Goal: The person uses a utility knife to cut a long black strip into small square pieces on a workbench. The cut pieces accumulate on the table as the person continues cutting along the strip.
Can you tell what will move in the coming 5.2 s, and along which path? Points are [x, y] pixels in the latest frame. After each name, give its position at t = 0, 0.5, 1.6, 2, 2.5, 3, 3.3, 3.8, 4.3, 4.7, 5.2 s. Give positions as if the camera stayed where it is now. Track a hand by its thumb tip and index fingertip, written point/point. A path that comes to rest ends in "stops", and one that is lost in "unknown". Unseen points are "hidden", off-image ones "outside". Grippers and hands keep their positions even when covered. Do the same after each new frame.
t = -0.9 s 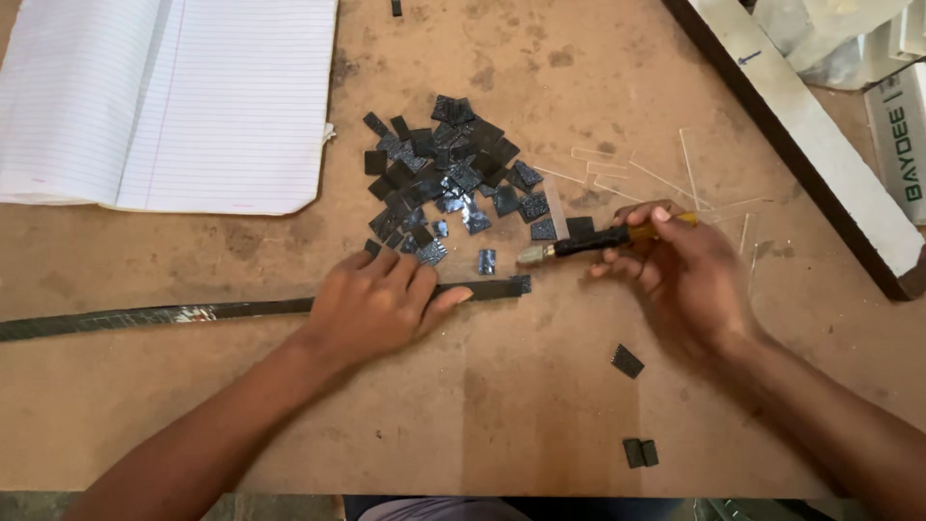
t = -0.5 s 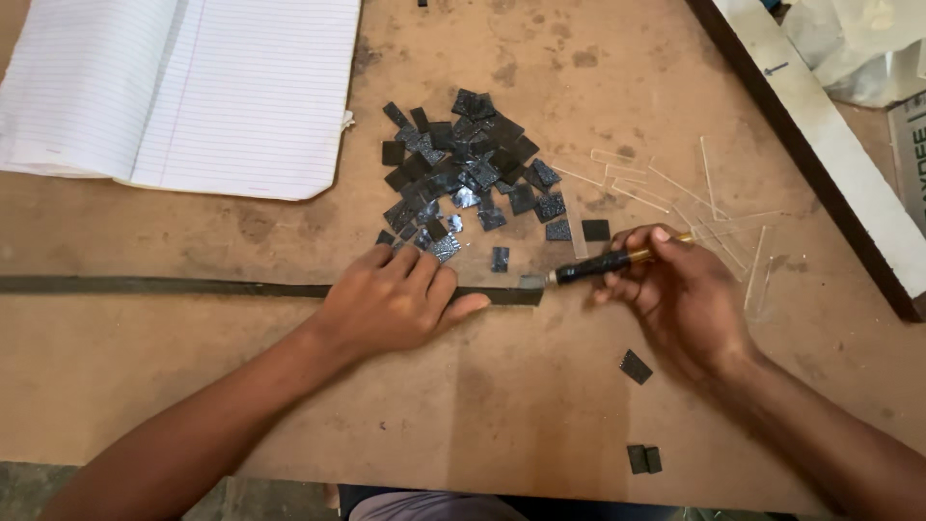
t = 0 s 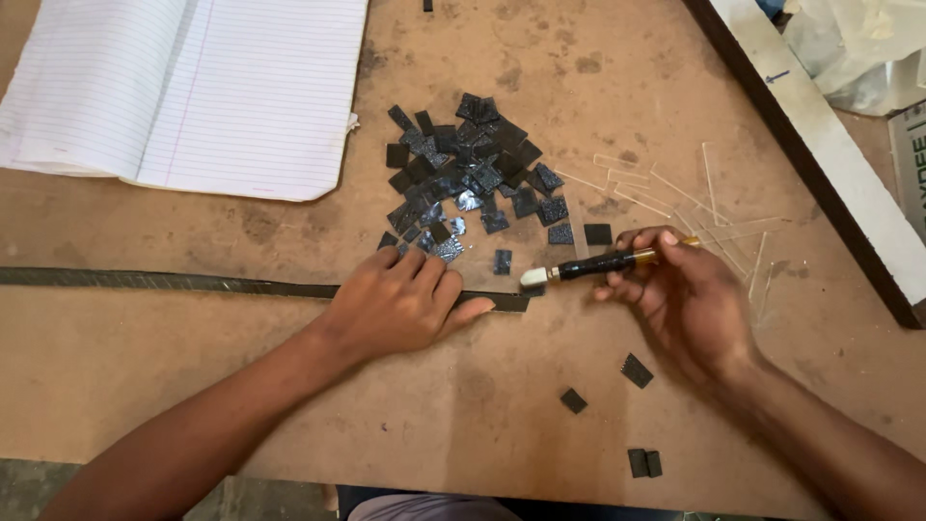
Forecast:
glass cutter with black handle: [605, 262] [598, 270] [584, 265] [586, 279] [586, 275] [584, 262] [584, 263] [594, 264] [589, 265] [597, 258] [591, 253]
long black strip: [266, 288] [264, 287] [250, 287] [253, 287] [251, 291] [246, 290] [243, 291] [262, 292] [266, 289] stops
left hand: [487, 310]/[423, 300] [490, 313]/[426, 300] [478, 310]/[441, 294] [482, 313]/[439, 298] [481, 314]/[436, 299] [483, 315]/[434, 302] [484, 315]/[436, 297] [482, 317]/[450, 292] [484, 321]/[482, 288] [464, 309]/[471, 287] [468, 309]/[465, 295]
right hand: [672, 229]/[632, 242] [650, 236]/[618, 255] [646, 238]/[610, 252] [640, 238]/[611, 258] [643, 237]/[612, 252] [647, 236]/[610, 251] [651, 237]/[612, 249] [657, 235]/[625, 248] [655, 232]/[619, 247] [663, 228]/[624, 241] [649, 232]/[619, 244]

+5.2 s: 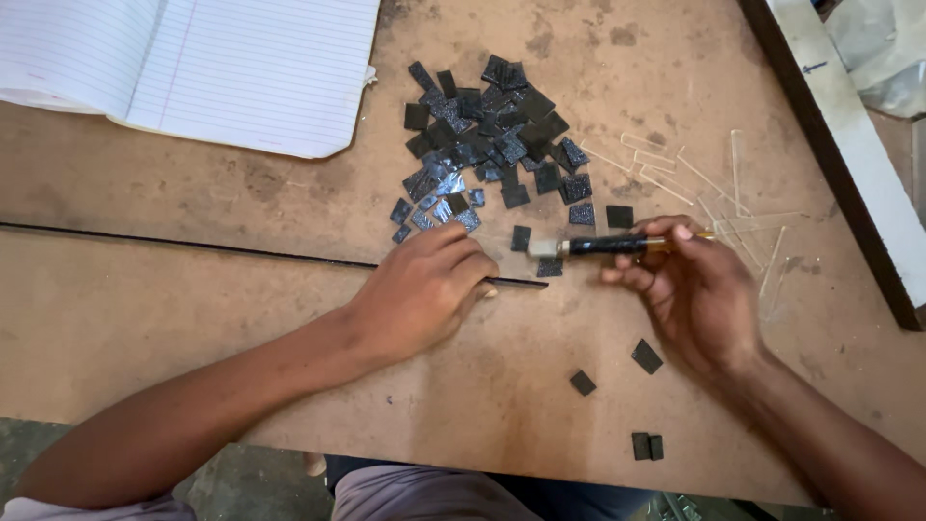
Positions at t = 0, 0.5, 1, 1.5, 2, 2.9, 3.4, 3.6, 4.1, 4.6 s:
long black strip: [275, 253] [269, 253] [264, 256] [261, 262] [257, 265] [267, 255] [325, 251] [327, 251] [357, 251] [353, 260]
right hand: [677, 227]/[645, 237] [680, 226]/[646, 237] [683, 221]/[648, 233] [678, 220]/[642, 231] [682, 215]/[649, 229] [680, 214]/[644, 227] [687, 217]/[650, 228] stops

